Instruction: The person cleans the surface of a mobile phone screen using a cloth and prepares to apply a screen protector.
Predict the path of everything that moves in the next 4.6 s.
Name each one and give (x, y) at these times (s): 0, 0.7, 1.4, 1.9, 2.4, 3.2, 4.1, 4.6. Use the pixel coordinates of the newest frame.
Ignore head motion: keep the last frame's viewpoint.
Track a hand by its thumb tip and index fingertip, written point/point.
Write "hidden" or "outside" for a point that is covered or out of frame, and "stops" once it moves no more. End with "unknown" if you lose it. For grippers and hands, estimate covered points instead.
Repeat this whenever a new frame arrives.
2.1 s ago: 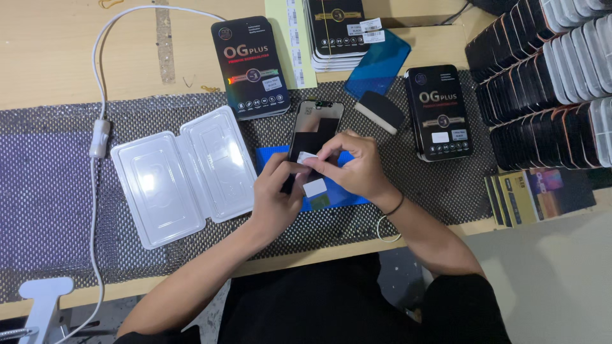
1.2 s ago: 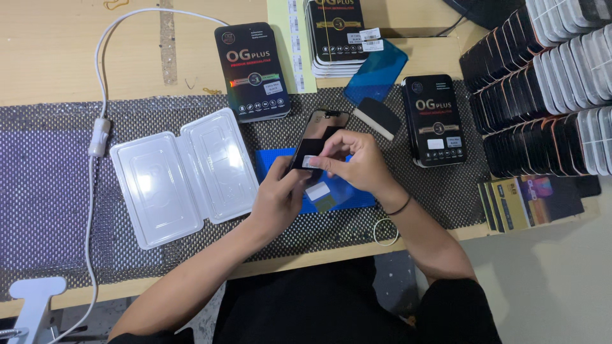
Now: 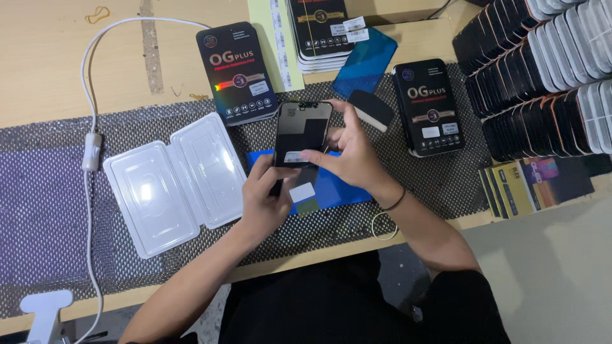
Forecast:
phone screen panel: (300, 151) (297, 149) (308, 156) (293, 147) (291, 148) (324, 164) stops
small white barcode sticker: (296, 157) (293, 156) (303, 162) (290, 153) (288, 153) (322, 167) stops
left hand: (289, 172)/(298, 174) (285, 171)/(292, 176) (291, 176)/(305, 177) (290, 168)/(261, 139) (295, 167)/(257, 134) (298, 175)/(293, 156) (310, 194)/(299, 148) (309, 190)/(299, 149)
right hand: (301, 154)/(324, 100) (302, 154)/(304, 123) (299, 164)/(302, 135) (314, 143)/(307, 118) (319, 140)/(307, 122) (342, 155)/(312, 130) (362, 122)/(375, 95) (361, 113)/(367, 106)

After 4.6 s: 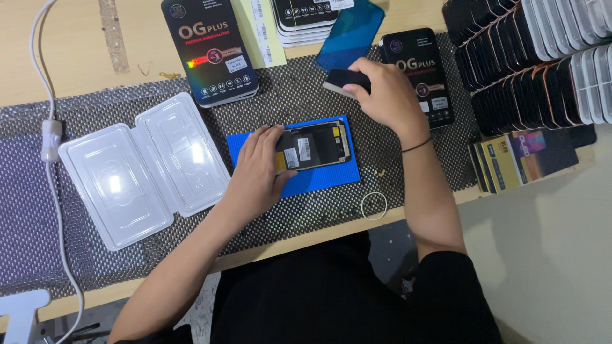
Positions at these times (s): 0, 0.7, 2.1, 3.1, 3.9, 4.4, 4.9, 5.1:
black squeegee with pale edge: (347, 83) (331, 136) (324, 123) (323, 135) (329, 135) (330, 144) (330, 143) (328, 137)
left hand: (294, 173)/(281, 129) (295, 173)/(283, 130) (295, 173)/(280, 137) (295, 172)/(281, 138) (295, 173)/(282, 136) (294, 172)/(282, 138) stops
right hand: (346, 88)/(352, 80) (332, 139)/(330, 137) (326, 120)/(329, 123) (328, 131)/(327, 137) (333, 145)/(327, 128) (333, 147)/(322, 135) (333, 147)/(320, 133) (331, 141)/(319, 127)

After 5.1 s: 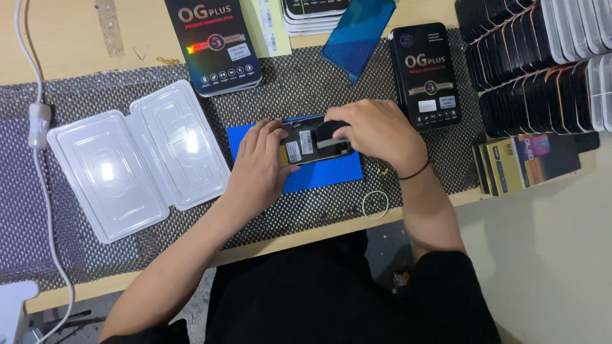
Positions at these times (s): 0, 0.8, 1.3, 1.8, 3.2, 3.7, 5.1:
black squeegee with pale edge: (334, 133) (330, 142) (326, 136) (332, 142) (323, 145) (314, 146) (316, 142)
right hand: (336, 137)/(323, 122) (329, 142)/(316, 135) (327, 135)/(315, 127) (330, 141)/(323, 136) (322, 142)/(316, 140) (313, 142)/(308, 140) (318, 141)/(308, 133)

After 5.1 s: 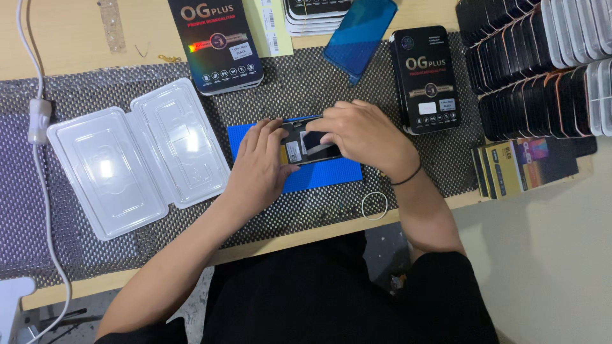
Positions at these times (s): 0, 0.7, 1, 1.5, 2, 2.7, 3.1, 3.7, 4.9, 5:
black squeegee with pale edge: (318, 141) (318, 147) (315, 146) (313, 145) (312, 146) (307, 149) (309, 149) (301, 151) (295, 144) (295, 153)
left hand: (297, 168)/(284, 134) (297, 168)/(285, 136) (297, 170)/(285, 135) (292, 171)/(285, 133) (283, 172)/(285, 132) stops
right hand: (320, 140)/(309, 132) (321, 146)/(309, 138) (317, 145)/(308, 136) (316, 144)/(304, 134) (317, 146)/(306, 139) (311, 150)/(301, 142) (312, 150)/(302, 142) (301, 150)/(294, 143) (299, 148)/(290, 139) (302, 156)/(293, 146)

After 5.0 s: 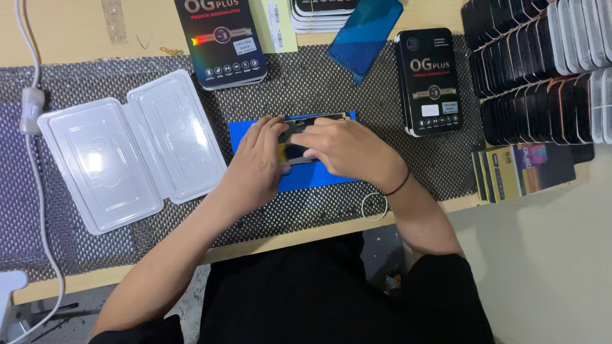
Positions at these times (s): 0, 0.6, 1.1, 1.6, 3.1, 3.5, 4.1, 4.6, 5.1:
black squeegee with pale edge: (297, 151) (300, 148) (301, 146) (299, 135) (309, 149) (314, 149) (313, 135) stops
right hand: (304, 154)/(295, 144) (305, 149)/(294, 139) (303, 147)/(294, 134) (303, 139)/(291, 124) (309, 145)/(308, 147) (315, 147)/(309, 146) (318, 139)/(315, 136) (317, 137)/(315, 134) (318, 136)/(315, 127)

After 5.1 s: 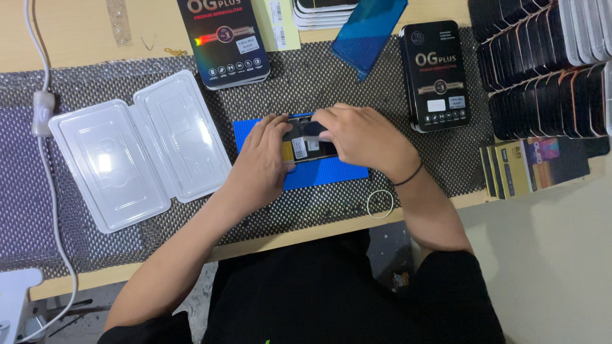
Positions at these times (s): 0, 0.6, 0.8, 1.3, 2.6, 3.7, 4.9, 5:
black squeegee with pale edge: (315, 129) (316, 122) (315, 117) (314, 126) (314, 126) (315, 119) (333, 125) (330, 119)
right hand: (322, 135)/(319, 125) (324, 128)/(317, 116) (323, 122)/(320, 111) (321, 128)/(317, 118) (320, 127)/(317, 121) (319, 120)/(321, 118) (332, 122)/(342, 125) (329, 114)/(336, 120)

